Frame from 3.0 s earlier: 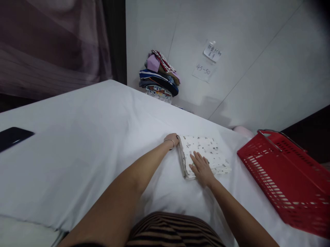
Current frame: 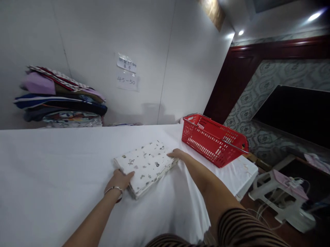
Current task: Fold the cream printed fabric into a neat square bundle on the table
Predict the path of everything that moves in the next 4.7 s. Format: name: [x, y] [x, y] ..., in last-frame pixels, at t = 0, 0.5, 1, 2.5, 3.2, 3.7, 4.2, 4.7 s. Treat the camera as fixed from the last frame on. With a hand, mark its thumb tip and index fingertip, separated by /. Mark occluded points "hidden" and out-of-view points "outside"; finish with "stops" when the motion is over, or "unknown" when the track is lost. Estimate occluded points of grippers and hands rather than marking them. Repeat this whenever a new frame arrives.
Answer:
cream printed folded fabric: [146, 166] [149, 167] [143, 171] [135, 182] [135, 182] [136, 187] [132, 182] [132, 184]
right hand: [167, 156]/[171, 154] [169, 156]/[170, 157] [167, 171]/[166, 170] [147, 218]/[139, 200] [148, 211]/[142, 196] [151, 167]/[151, 160] [151, 172]/[153, 171] [143, 162]/[146, 165]

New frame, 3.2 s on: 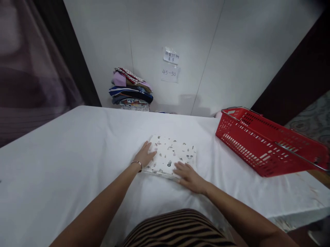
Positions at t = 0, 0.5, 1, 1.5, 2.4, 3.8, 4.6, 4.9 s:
left hand: [155, 153]/[151, 144] [151, 157]/[144, 157] [151, 140]/[145, 136] [140, 149]/[137, 151] [141, 151]/[142, 153] [140, 143]/[141, 148] unknown
right hand: [178, 180]/[174, 168] [183, 149]/[183, 144] [183, 153]/[184, 153] [177, 143]/[178, 147] [144, 150]/[145, 151] [145, 151]/[143, 153] [142, 151]/[140, 149] [142, 151]/[139, 152]

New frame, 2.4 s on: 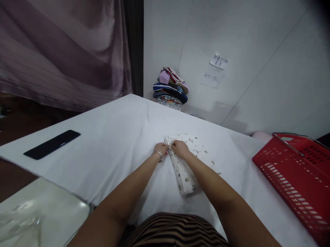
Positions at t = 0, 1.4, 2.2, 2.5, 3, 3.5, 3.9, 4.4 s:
left hand: [169, 146]/[169, 148] [169, 138]/[168, 142] unknown
right hand: [171, 146]/[172, 147] [172, 147]/[170, 149] [171, 146]/[169, 144] [170, 146]/[167, 146] [171, 153]/[169, 153] [173, 201]/[169, 183] [203, 154]/[204, 148] [202, 151]/[203, 152]

